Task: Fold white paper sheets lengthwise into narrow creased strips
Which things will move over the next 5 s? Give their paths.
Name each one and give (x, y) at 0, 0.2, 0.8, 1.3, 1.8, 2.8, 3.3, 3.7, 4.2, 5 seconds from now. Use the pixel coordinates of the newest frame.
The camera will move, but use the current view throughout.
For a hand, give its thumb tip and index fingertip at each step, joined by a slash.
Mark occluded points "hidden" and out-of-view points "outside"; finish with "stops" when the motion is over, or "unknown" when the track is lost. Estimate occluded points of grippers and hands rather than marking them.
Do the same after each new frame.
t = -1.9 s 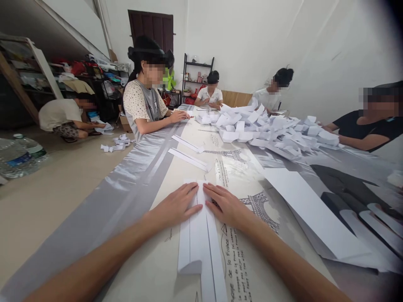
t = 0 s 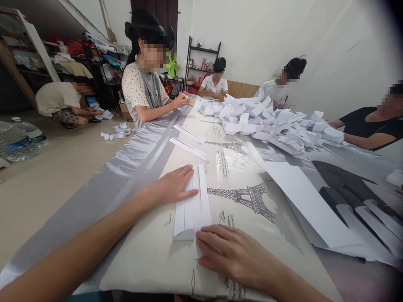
left hand: (197, 192)/(197, 174) (197, 192)/(197, 174) (198, 192)/(196, 176) (198, 193)/(195, 177) (198, 193)/(196, 176) (197, 192)/(197, 174) (199, 191)/(198, 174) (202, 223)/(199, 211) (203, 228)/(197, 209) (199, 226)/(203, 218)
right hand: (203, 263)/(198, 253) (208, 261)/(192, 253) (202, 244)/(196, 250) (199, 235)/(201, 242) (201, 234)/(198, 229) (209, 263)/(192, 240) (210, 258)/(191, 238) (208, 261)/(192, 241) (215, 234)/(216, 239) (216, 237)/(217, 242)

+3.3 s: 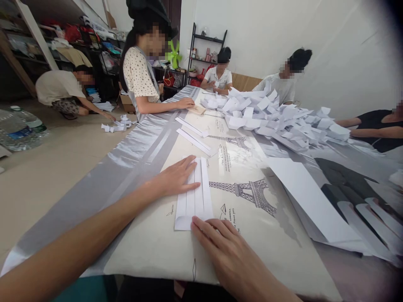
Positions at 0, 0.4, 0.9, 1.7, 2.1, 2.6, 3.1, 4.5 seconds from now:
left hand: (200, 184)/(200, 167) (203, 214)/(200, 202) (205, 218)/(199, 201) (200, 217)/(204, 209) (210, 228)/(204, 216) (209, 230)/(203, 216) (209, 231)/(203, 216) (205, 193)/(204, 172)
right hand: (210, 247)/(192, 228) (209, 249)/(193, 231) (216, 225)/(217, 230) (216, 227)/(217, 232) (217, 226)/(218, 235) (217, 227)/(217, 237) (217, 227)/(216, 234) (204, 167)/(197, 163)

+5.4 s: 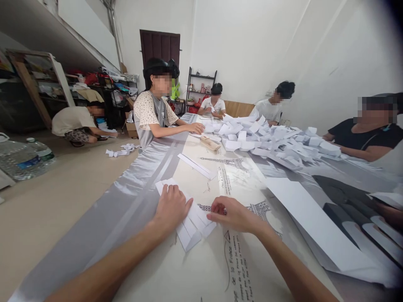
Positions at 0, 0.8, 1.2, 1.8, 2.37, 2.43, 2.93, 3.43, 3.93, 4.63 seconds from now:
folded white paper strip: (178, 218) (177, 215) (177, 215) (175, 201) (181, 192) (183, 194) (186, 172) (193, 158) (190, 161) (190, 161)
folded white paper strip: (189, 210) (183, 198) (193, 200) (166, 165) (171, 216) (172, 217) (180, 213) (183, 206) (179, 204) (180, 204)
left hand: (193, 199)/(183, 198) (204, 206)/(201, 208) (181, 193)/(180, 198) (154, 168)/(153, 175) (167, 208)/(167, 208) (167, 207)/(166, 207) (171, 199)/(171, 201) (174, 188)/(168, 191) (178, 193)/(172, 182) (180, 192)/(174, 181)
right hand: (210, 212)/(214, 215) (208, 206)/(211, 211) (220, 198)/(224, 207) (191, 234)/(193, 241) (204, 199)/(201, 198) (202, 200)/(197, 196) (208, 184)/(205, 186) (206, 169)/(208, 164) (195, 222)/(191, 215) (205, 240)/(186, 232)

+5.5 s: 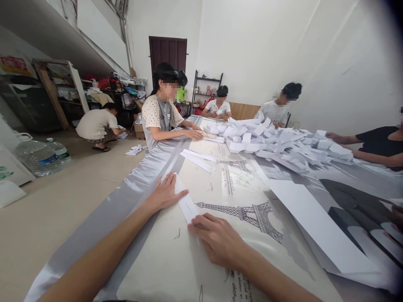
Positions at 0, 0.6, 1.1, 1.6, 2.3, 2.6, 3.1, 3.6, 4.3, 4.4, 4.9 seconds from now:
folded white paper strip: (185, 201) (174, 204) (166, 204) (160, 209) (161, 202) stops
white paper sheet: (317, 221) (317, 221) (312, 215) (312, 213) (201, 206) (209, 215) (216, 222) (209, 230) stops
left hand: (187, 190)/(177, 175) (181, 189)/(180, 175) (180, 185)/(179, 174) (176, 186)/(175, 177) (198, 189)/(198, 196) (196, 189)/(196, 190) (195, 201)/(195, 195) (198, 204)/(196, 198) (192, 201)/(193, 201) (193, 201)/(193, 201) (195, 204)/(195, 203)
right hand: (206, 236)/(189, 230) (209, 216)/(200, 204) (305, 217)/(308, 230) (302, 212)/(309, 222) (201, 208)/(199, 210) (213, 201)/(210, 199) (215, 209)/(212, 197) (204, 222)/(199, 198) (197, 223)/(194, 200) stops

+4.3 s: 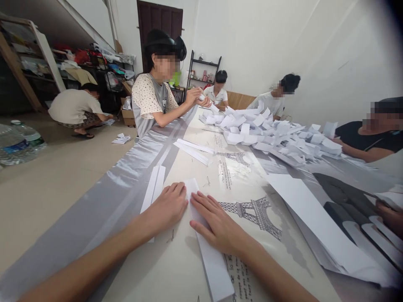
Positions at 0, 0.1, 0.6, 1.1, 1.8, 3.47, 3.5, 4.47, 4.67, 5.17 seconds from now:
white paper sheet: (207, 235) (207, 235) (207, 236) (207, 236) (202, 238) (205, 242) stops
left hand: (187, 199)/(188, 198) (188, 199)/(187, 198) (191, 202)/(190, 200) (190, 202)/(189, 197) (194, 207)/(193, 189) (197, 204)/(200, 192) stops
right hand: (193, 225)/(189, 198) (192, 225)/(189, 198) (192, 224)/(188, 199) (194, 223)/(189, 196) (204, 247)/(200, 213) (203, 248)/(194, 219) (203, 249)/(194, 219) (231, 269)/(226, 283) (211, 217)/(206, 208) (207, 213)/(201, 203)

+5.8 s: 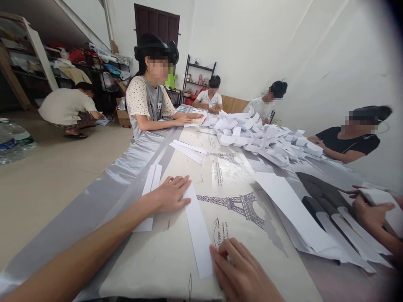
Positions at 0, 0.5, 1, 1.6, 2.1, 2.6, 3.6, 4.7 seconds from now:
white paper sheet: (198, 226) (200, 229) (210, 221) (213, 217) (217, 214) (212, 201) (208, 217) (210, 220)
left hand: (192, 199)/(193, 182) (193, 199)/(193, 183) (188, 192)/(184, 192) (195, 198)/(192, 202) (184, 188)/(182, 192) (184, 184)/(184, 188) (187, 197)/(191, 191) (185, 193)/(191, 176)
right hand: (223, 260)/(210, 252) (197, 197)/(192, 192) (203, 202)/(198, 202) (204, 202)/(205, 207) (211, 200)/(211, 206) (223, 202)/(224, 210) (202, 211)/(198, 200) (198, 218)/(188, 200)

